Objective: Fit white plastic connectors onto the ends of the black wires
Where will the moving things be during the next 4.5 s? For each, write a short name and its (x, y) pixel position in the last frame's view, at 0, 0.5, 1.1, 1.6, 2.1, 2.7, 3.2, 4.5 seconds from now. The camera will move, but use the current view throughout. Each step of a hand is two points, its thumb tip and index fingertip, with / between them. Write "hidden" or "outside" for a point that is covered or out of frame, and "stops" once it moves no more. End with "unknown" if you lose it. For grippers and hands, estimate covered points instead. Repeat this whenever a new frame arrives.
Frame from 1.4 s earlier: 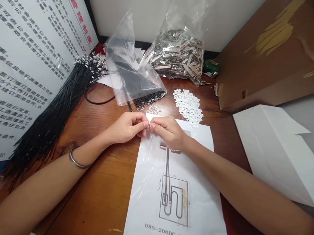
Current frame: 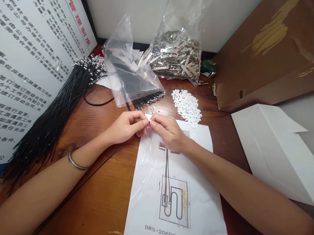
thin black wire: (96, 167) (101, 173) (116, 121) hidden hidden hidden hidden hidden
left hand: (155, 122)/(147, 127) (154, 121)/(148, 129) (140, 104)/(139, 122) (66, 73)/(85, 86) (101, 79)/(108, 90) (128, 107)/(131, 106) (128, 107)/(130, 106) (129, 108)/(132, 109)
right hand: (150, 122)/(154, 132) (152, 120)/(156, 129) (173, 98)/(175, 107) (169, 98)/(166, 105) (164, 105)/(164, 105) (169, 107)/(165, 98) (170, 108)/(167, 93) (174, 111)/(171, 94)

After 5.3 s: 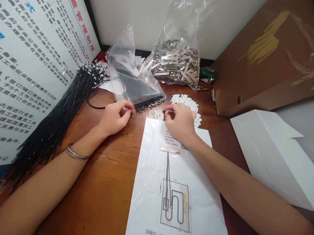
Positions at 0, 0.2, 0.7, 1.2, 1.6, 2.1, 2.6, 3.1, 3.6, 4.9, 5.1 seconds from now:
thin black wire: hidden hidden hidden hidden hidden hidden hidden hidden (136, 111) (158, 157) (152, 157)
left hand: (129, 112)/(133, 112) (126, 114)/(133, 113) (130, 114)/(135, 116) (130, 110)/(133, 112) (131, 111)/(134, 111) (128, 106)/(130, 105) (135, 111)/(136, 112) (134, 115)/(138, 115) (147, 132)/(146, 135) (141, 139)/(152, 141) (144, 125)/(143, 124)
right hand: (169, 115)/(164, 114) (168, 114)/(164, 116) (168, 113)/(163, 111) (164, 111)/(159, 114) (154, 116)/(150, 118) (149, 122)/(149, 124) (149, 124)/(145, 123) (149, 125)/(143, 120) (150, 128)/(137, 123) (165, 106)/(162, 105) (160, 109)/(156, 109)

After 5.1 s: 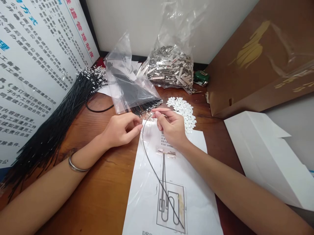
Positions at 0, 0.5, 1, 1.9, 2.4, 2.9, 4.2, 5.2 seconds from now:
thin black wire: (148, 159) (132, 153) (121, 157) (120, 168) (119, 168) (119, 168) (116, 169) (120, 152)
left hand: (140, 127)/(139, 126) (144, 127)/(145, 132) (143, 131)/(139, 138) (143, 136)/(138, 139) (143, 134)/(137, 138) (144, 134)/(139, 139) (144, 130)/(139, 136) (145, 132)/(140, 139)
right hand: (155, 112)/(151, 112) (155, 111)/(151, 110) (149, 117)/(147, 116) (151, 114)/(151, 116) (150, 114)/(150, 117) (152, 112)/(150, 114) (146, 123)/(144, 123) (143, 125)/(147, 126)

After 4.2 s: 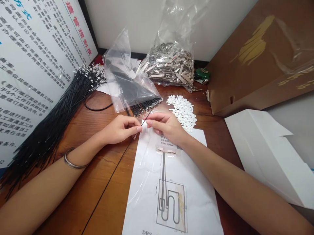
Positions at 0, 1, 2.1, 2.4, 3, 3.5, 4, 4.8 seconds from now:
thin black wire: (115, 168) (119, 151) (128, 166) (128, 163) (121, 159) (120, 170) (118, 175) (118, 180)
left hand: (144, 129)/(139, 135) (145, 131)/(140, 138) (143, 136)/(146, 140) (143, 136)/(143, 142) (142, 139)/(144, 144) (145, 133)/(140, 138) (144, 132)/(134, 141) (149, 127)/(145, 131)
right hand: (146, 122)/(144, 121) (143, 124)/(147, 125) (143, 122)/(149, 123) (145, 118)/(150, 120) (146, 116)/(152, 119) (142, 125)/(147, 126) stops

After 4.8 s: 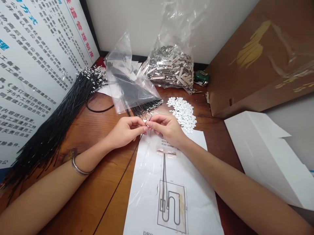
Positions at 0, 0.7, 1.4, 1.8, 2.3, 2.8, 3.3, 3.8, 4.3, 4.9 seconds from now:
left hand: (150, 128)/(146, 132) (150, 129)/(146, 132) (150, 124)/(146, 128) (149, 125)/(144, 128) (147, 123)/(146, 124) (147, 122)/(145, 124) (147, 122)/(145, 126) stops
right hand: (145, 123)/(148, 126) (149, 119)/(149, 120) (146, 123)/(144, 123) (146, 122)/(142, 121) (150, 116)/(151, 117) (147, 121)/(148, 118) (147, 121)/(145, 119) (148, 120)/(145, 119) (148, 121)/(145, 119) (146, 123)/(144, 121)

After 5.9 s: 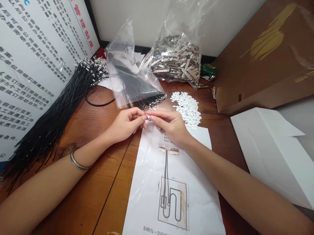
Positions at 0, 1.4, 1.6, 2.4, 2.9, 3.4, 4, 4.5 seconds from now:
small white plastic connector: (148, 117) (152, 123) (152, 123) (151, 121) (151, 120) stops
left hand: (150, 117)/(145, 122) (153, 126)/(150, 124) (151, 124)/(150, 124) (156, 123)/(150, 125) (154, 122)/(148, 123) stops
right hand: (150, 118)/(144, 115) (154, 115)/(157, 130) (154, 118)/(158, 132) (153, 120)/(160, 134) (151, 117)/(155, 130) (150, 117)/(157, 129) (149, 118)/(159, 129) (150, 116)/(154, 126)

